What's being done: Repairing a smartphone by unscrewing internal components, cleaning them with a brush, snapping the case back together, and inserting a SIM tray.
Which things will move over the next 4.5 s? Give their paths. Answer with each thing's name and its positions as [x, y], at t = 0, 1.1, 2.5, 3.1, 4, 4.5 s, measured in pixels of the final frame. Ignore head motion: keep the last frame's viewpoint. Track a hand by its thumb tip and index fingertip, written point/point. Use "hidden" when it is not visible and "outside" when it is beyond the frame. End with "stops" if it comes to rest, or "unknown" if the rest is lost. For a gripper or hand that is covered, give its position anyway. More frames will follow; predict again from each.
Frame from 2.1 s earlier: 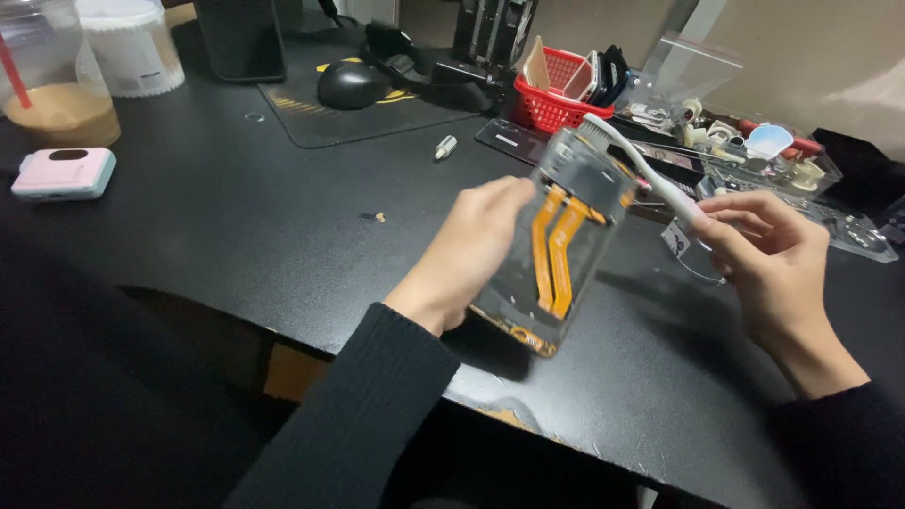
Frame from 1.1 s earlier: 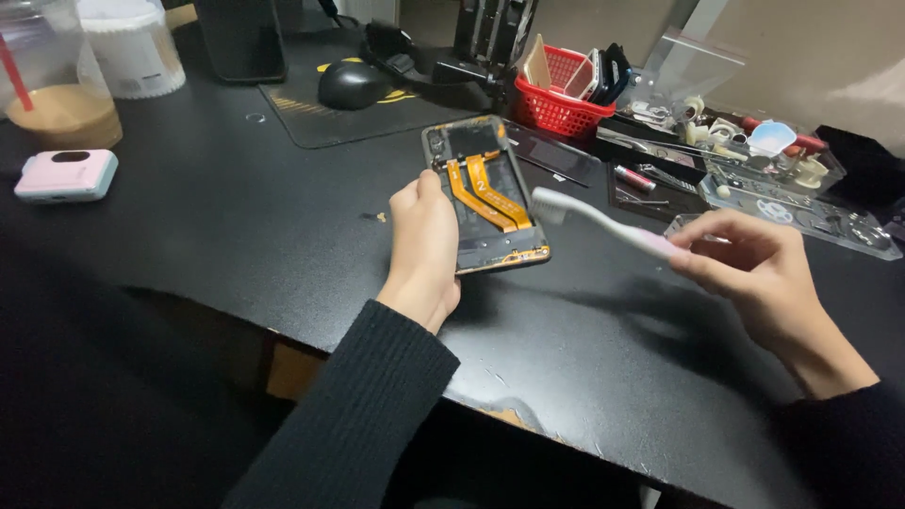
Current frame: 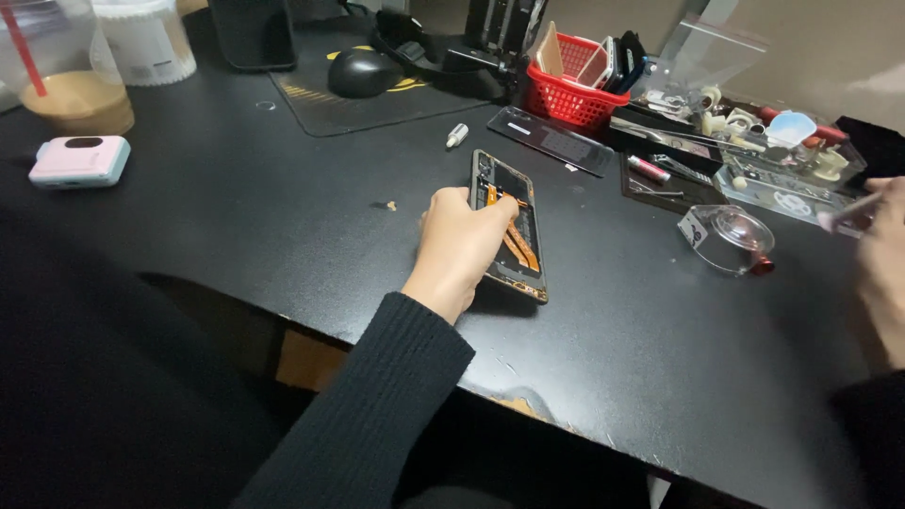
smartphone: [509, 226] [513, 228] [497, 197] [502, 202] [529, 199] [532, 195]
white and pink toothbrush: [857, 212] [805, 194] stops
iridescent blue phone back cover: [552, 140] [552, 140] [493, 189] [497, 198] [525, 199] [527, 195]
left hand: [507, 212]/[494, 227] [509, 207]/[503, 226] [465, 158]/[453, 184] [495, 179]/[480, 180] [503, 169]/[510, 178] [510, 168]/[519, 171]
right hand: [903, 179]/[865, 187] [618, 170]/[630, 156] [538, 205]/[531, 222] [537, 219]/[552, 246] [553, 193]/[547, 192] [561, 184]/[555, 186]

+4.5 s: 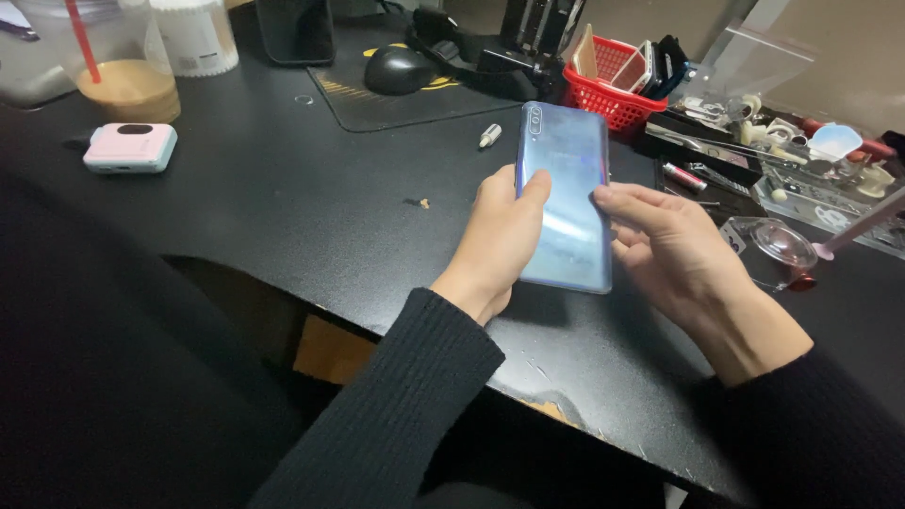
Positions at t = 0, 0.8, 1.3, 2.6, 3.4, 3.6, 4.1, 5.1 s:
left hand: [544, 170]/[552, 173] [566, 171]/[568, 173] [542, 169]/[539, 165] [598, 150]/[560, 164] [610, 189]/[551, 182] [611, 189]/[549, 182] [612, 195]/[549, 183] [610, 199]/[547, 187]
right hand: [596, 188]/[588, 189] [603, 185]/[604, 177] [708, 149]/[706, 150] [764, 131]/[769, 116] [646, 157]/[639, 148] [649, 154]/[642, 149] [645, 159]/[639, 152] [652, 155]/[645, 147]

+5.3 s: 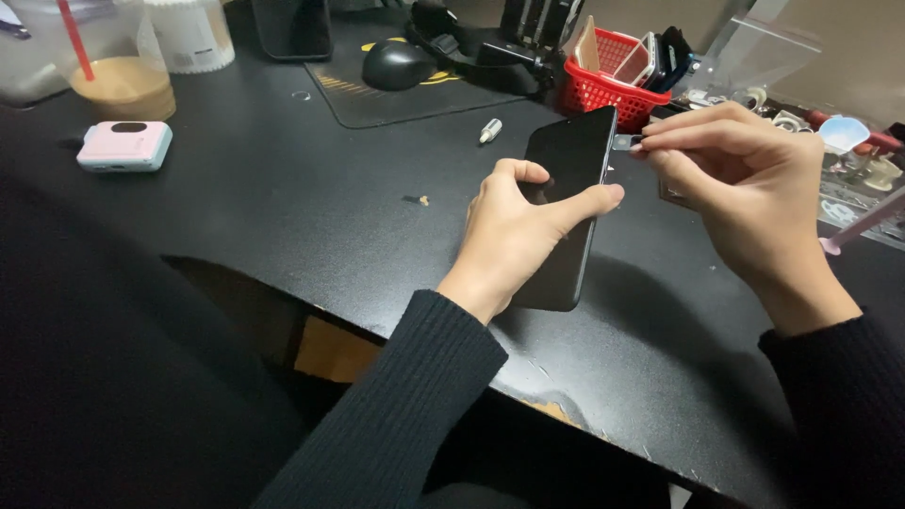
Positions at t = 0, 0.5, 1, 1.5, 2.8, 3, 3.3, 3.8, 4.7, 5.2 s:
smartphone: [568, 209] [568, 212] [571, 212] [571, 211] [569, 210] [568, 210] [569, 202] [559, 120] [563, 171] [542, 179]
iridescent blue phone back cover: hidden hidden hidden hidden hidden hidden hidden hidden [563, 171] [542, 179]
SIM tray: [628, 143] [627, 146] [634, 137] [637, 131] [625, 153] [622, 153] [629, 140] [614, 167] [646, 113] [630, 136]
left hand: [614, 193]/[550, 182] [613, 199]/[548, 184] [616, 199]/[550, 183] [618, 197]/[549, 183] [616, 206]/[546, 181] [615, 208]/[545, 182] [604, 198]/[547, 172] [551, 184]/[548, 155] [551, 228]/[585, 168] [546, 215]/[575, 163]
right hand: [651, 152]/[647, 142] [654, 154]/[646, 151] [659, 142]/[652, 142] [659, 144]/[650, 141] [644, 166]/[641, 157] [639, 160]/[636, 152] [646, 147]/[639, 144] [626, 187]/[627, 159] [662, 126]/[666, 120] [646, 141]/[642, 143]

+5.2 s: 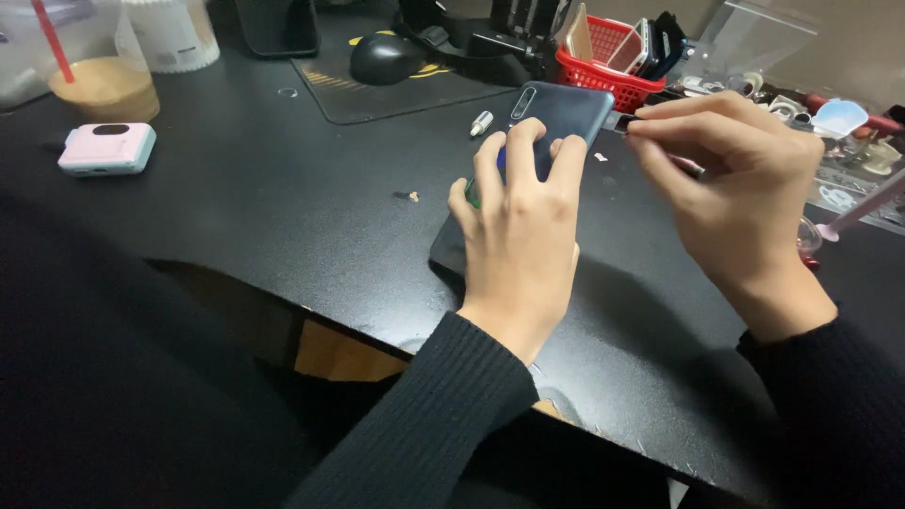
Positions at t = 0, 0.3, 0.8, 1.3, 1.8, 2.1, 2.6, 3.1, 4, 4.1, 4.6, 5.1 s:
smartphone: [530, 170] [532, 178] [538, 184] [549, 176] [496, 201] [498, 168] [517, 201] [518, 204] [534, 201] stops
iridescent blue phone back cover: [530, 170] [532, 178] [538, 184] [549, 176] [496, 201] [498, 168] [517, 201] [518, 204] [534, 201] stops
SIM tray: [619, 123] [620, 126] [603, 149] [589, 168] [578, 183] [617, 166] [615, 179] [609, 182] [620, 175] [622, 177] [617, 182] hidden
left hand: [535, 206]/[563, 153] [546, 217]/[568, 161] [556, 225]/[577, 168] [577, 212]/[539, 102] [552, 219]/[504, 139] [546, 188]/[486, 84] [574, 215]/[522, 111] [577, 220]/[523, 115] [598, 213]/[539, 105] [602, 215]/[541, 107] [597, 223]/[542, 108] [593, 228]/[542, 112]
right hand: [636, 128]/[631, 130] [623, 133]/[625, 140] [617, 138]/[619, 138] [621, 133]/[625, 139] [586, 205]/[592, 198] [637, 173]/[639, 185] [631, 177]/[653, 197] [621, 181]/[642, 201] [624, 182]/[616, 180] [622, 184]/[617, 182] [616, 188]/[610, 188] [612, 188]/[608, 191]

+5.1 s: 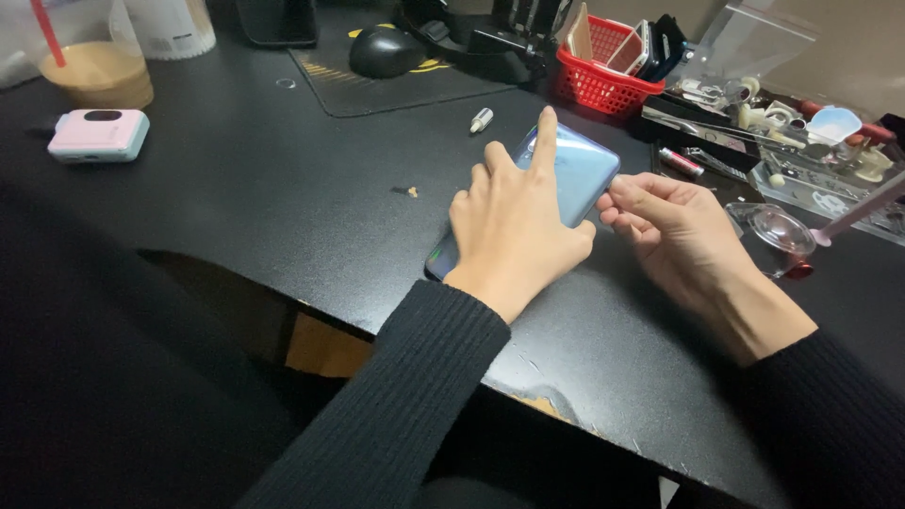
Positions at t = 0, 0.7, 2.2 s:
left hand: [592, 226]/[544, 109] [594, 220]/[541, 110] [577, 241]/[560, 218]
right hand: [612, 187]/[607, 190] [609, 187]/[603, 189] [614, 49]/[626, 38]

